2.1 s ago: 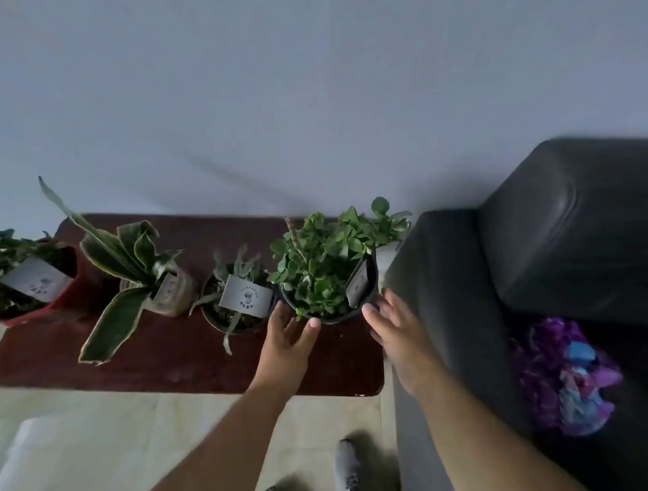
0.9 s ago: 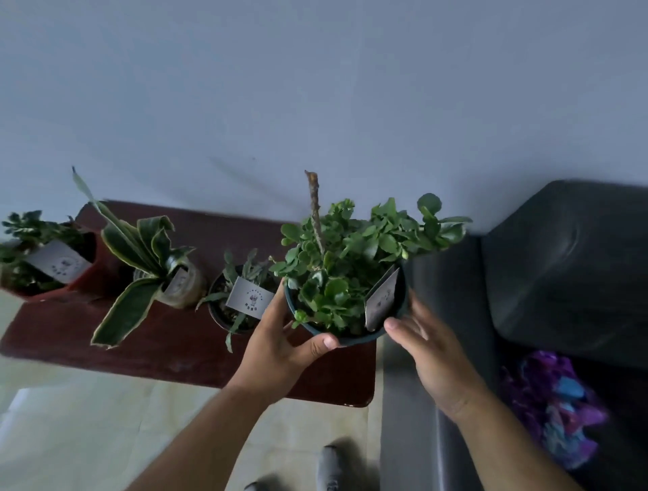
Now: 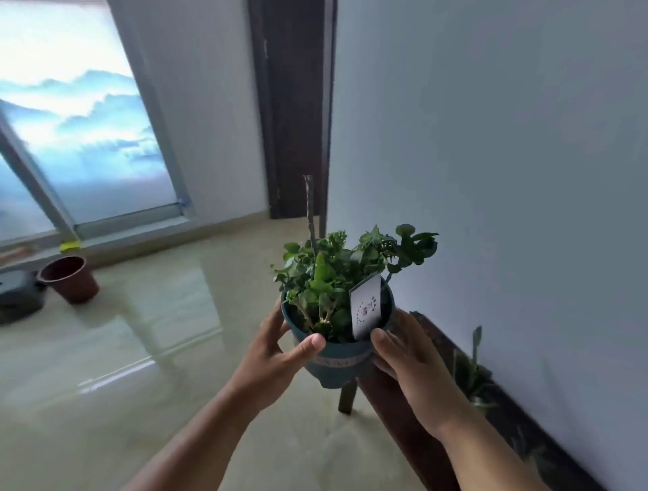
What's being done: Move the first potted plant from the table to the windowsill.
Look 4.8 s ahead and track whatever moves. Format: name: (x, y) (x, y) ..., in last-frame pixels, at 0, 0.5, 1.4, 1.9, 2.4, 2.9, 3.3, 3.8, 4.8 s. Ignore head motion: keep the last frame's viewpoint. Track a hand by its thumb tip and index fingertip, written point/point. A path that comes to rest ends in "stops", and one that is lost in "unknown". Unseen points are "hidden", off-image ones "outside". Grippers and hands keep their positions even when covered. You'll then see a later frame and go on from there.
leafy plant in teal pot: (337, 309) (134, 273) (60, 196) (66, 174) (90, 171) (92, 181) (99, 205) (110, 232) (110, 240)
left hand: (322, 337)/(305, 291) (64, 282)/(59, 252) (23, 175)/(10, 169) (34, 148)/(28, 149) (73, 150)/(62, 150) (72, 161)/(63, 163) (85, 186)/(76, 191) (102, 216)/(91, 222) (97, 211)/(91, 218)
right hand: (369, 338)/(362, 308) (117, 271)/(118, 244) (52, 168)/(52, 161) (55, 145)/(57, 143) (87, 144)/(84, 142) (84, 158)/(84, 157) (97, 187)/(94, 184) (112, 218)/(108, 215) (108, 204)/(114, 205)

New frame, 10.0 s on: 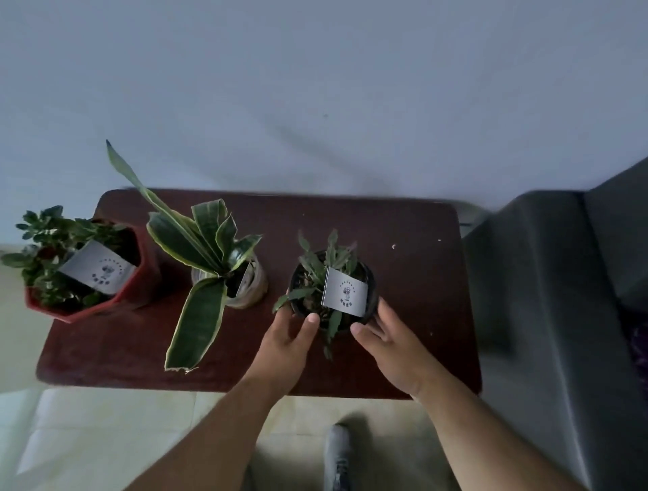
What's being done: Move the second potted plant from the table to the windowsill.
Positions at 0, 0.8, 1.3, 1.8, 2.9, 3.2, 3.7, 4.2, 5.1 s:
small cactus in orange pot with black rim: (331, 291) (230, 218) hidden hidden hidden hidden hidden hidden outside
left hand: (315, 313)/(312, 298) (158, 374)/(182, 295) unknown
right hand: (350, 326)/(358, 285) (318, 363)/(326, 164) unknown

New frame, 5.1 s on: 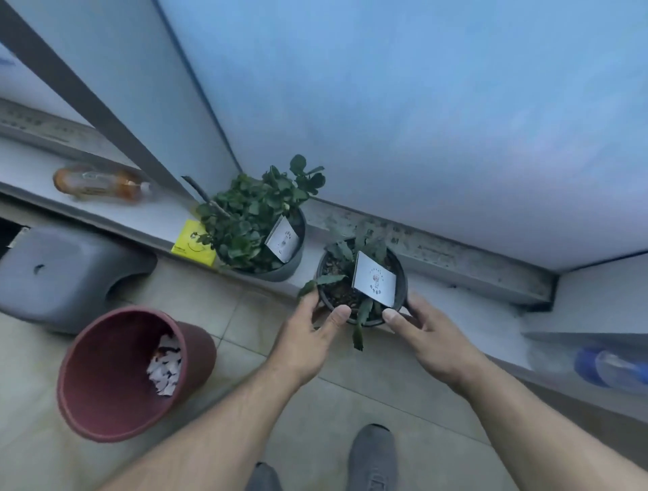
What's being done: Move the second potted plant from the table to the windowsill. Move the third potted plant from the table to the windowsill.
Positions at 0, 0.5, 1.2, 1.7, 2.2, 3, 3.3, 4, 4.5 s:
small cactus in orange pot with black rim: (360, 282) (348, 268) stops
left hand: (352, 305)/(338, 287) (341, 285)/(330, 275) (348, 287)/(318, 231) unknown
right hand: (385, 313)/(379, 287) (367, 290)/(364, 267) (567, 234)/(541, 213) unknown

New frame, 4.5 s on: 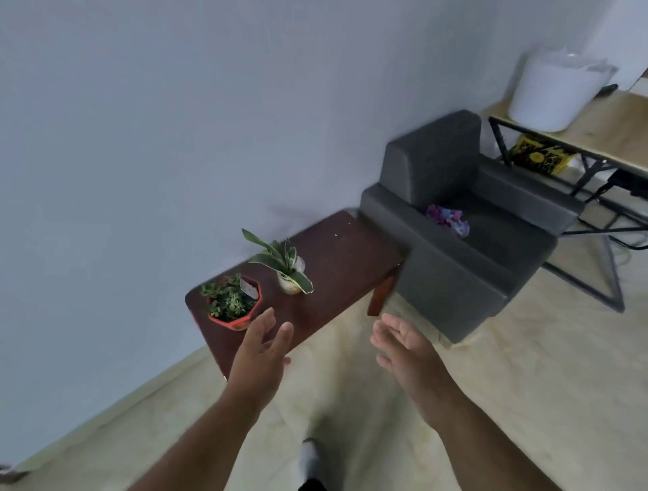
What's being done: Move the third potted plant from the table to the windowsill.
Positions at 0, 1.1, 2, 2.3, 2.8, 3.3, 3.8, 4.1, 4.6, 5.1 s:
snake plant in pale pot: (290, 273) (290, 273) (289, 260) (272, 217) (186, 246) outside hidden hidden hidden hidden
left hand: (288, 325)/(271, 306) (280, 268)/(271, 271) (284, 259)/(283, 258) (268, 216)/(258, 220) (180, 257)/(166, 262) outside unknown
right hand: (376, 325)/(380, 314) (313, 249)/(315, 250) (302, 252)/(295, 249) (286, 205)/(276, 202) (196, 213)/(178, 225) outside unknown

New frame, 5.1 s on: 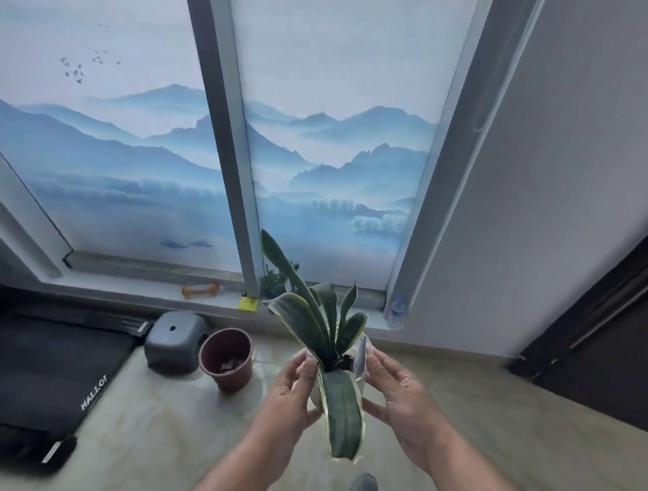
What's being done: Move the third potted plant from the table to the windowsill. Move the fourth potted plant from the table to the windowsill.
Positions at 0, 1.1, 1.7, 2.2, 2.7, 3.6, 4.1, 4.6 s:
snake plant in pale pot: (337, 363) (346, 247) (341, 288) (339, 299) (339, 296) (339, 296) hidden hidden
left hand: (314, 359)/(315, 349) (339, 255)/(339, 255) (337, 291)/(335, 292) (335, 301)/(333, 305) (334, 301)/(329, 304) (354, 180)/(352, 173) (454, 250)/(467, 238) outside
right hand: (365, 357)/(355, 345) (360, 254)/(356, 256) (351, 294)/(348, 292) (349, 304)/(345, 302) (351, 301)/(354, 302) (385, 183)/(390, 188) (478, 276)/(494, 287) unknown

